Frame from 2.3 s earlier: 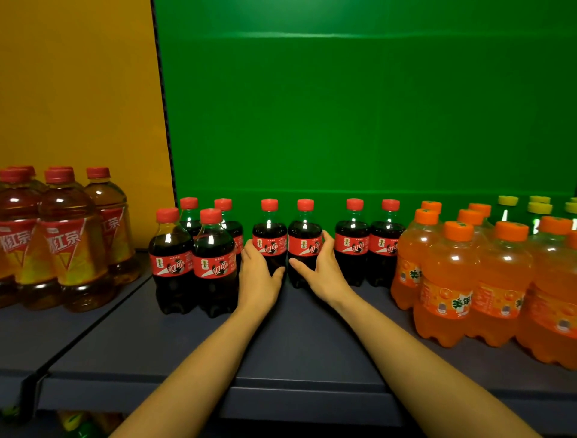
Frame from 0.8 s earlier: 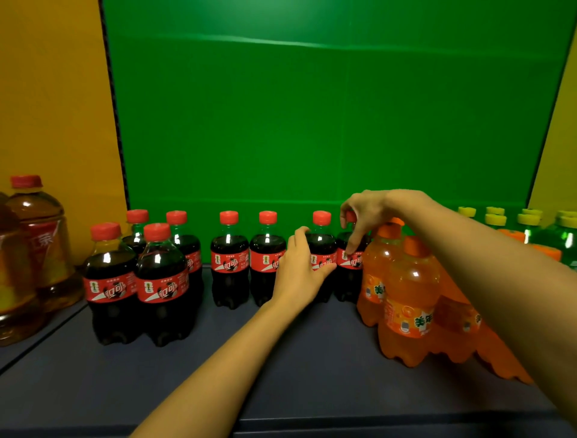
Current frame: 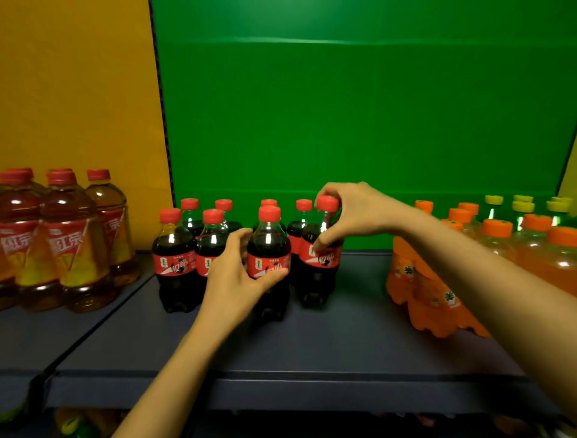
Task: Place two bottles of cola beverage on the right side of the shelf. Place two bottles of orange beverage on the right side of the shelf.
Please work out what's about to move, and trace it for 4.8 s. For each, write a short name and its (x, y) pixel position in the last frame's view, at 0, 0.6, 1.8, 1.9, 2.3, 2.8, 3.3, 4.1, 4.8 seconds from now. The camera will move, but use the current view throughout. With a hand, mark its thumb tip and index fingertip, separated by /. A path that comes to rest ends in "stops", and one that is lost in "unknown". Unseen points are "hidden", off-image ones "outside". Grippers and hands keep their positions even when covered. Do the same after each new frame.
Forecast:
small cola bottle with red cap: (269, 262) (270, 264) (257, 261) stops
small cola bottle with red cap: (320, 251) (310, 261) (306, 258) stops
orange soda bottle: (436, 289) (436, 289) (436, 289) (441, 279) (439, 279) (403, 238) (391, 248) (392, 229) (392, 229)
orange soda bottle: (403, 266) (403, 266) (403, 266) (403, 266) (409, 255) (365, 244) (362, 240) (410, 226) (410, 226)
orange soda bottle: (424, 211) (424, 211) (424, 211) (424, 211) (424, 211) (424, 211) (424, 211) (424, 211) (422, 238)
left hand: (288, 272)/(262, 229) (275, 282)/(253, 239) (397, 256)/(384, 218) (407, 262)/(389, 226) (419, 273)/(407, 243) (372, 254)/(350, 230) (370, 252)/(341, 225) (421, 208)/(415, 189) (424, 233)/(426, 210)
right hand: (311, 244)/(315, 205) (304, 285)/(320, 246) (433, 243)/(433, 212) (434, 258)/(430, 217) (435, 284)/(427, 225) (396, 237)/(393, 193) (384, 248)/(383, 207) (446, 193)/(442, 183) (469, 238)/(462, 216)

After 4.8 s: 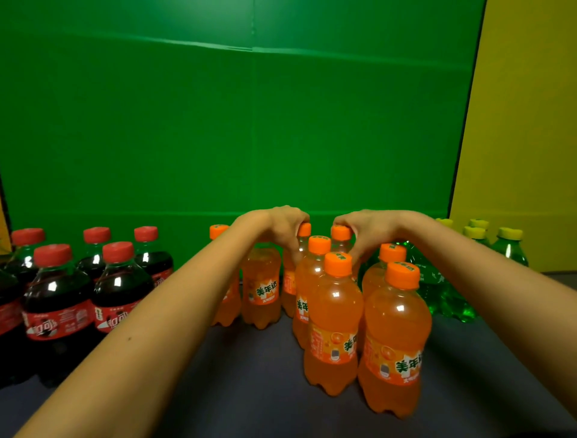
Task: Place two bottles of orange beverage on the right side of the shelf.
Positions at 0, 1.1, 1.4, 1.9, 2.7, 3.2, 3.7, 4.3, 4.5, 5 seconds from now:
orange soda bottle: (295, 269) (189, 257) (194, 323) (201, 317) (220, 316) stops
orange soda bottle: (342, 253) (265, 234) (251, 326) (257, 319) (260, 310) stops
orange soda bottle: (310, 289) (310, 289) (310, 289) (310, 289) (310, 289) (312, 288) (315, 276) (304, 272) (310, 273) (310, 273)
orange soda bottle: (380, 280) (380, 280) (380, 280) (380, 280) (380, 280) (380, 280) (375, 279) (346, 265) (350, 268) (350, 268)
left hand: (299, 262)/(303, 235) (210, 239)/(202, 191) (212, 310)/(206, 264) (228, 346)/(187, 290) (254, 269)/(242, 232) (325, 253)/(336, 236) (309, 271)/(325, 251) (302, 259)/(310, 238) (317, 239)/(321, 216) (353, 334)/(354, 268)
right hand: (338, 269)/(335, 243) (245, 205)/(262, 168) (232, 303)/(263, 242) (235, 352)/(282, 284) (266, 348)/(263, 279) (396, 274)/(380, 252) (370, 271)/(358, 243) (333, 249)/(327, 232) (344, 250)/(339, 231) (425, 386)/(389, 296)

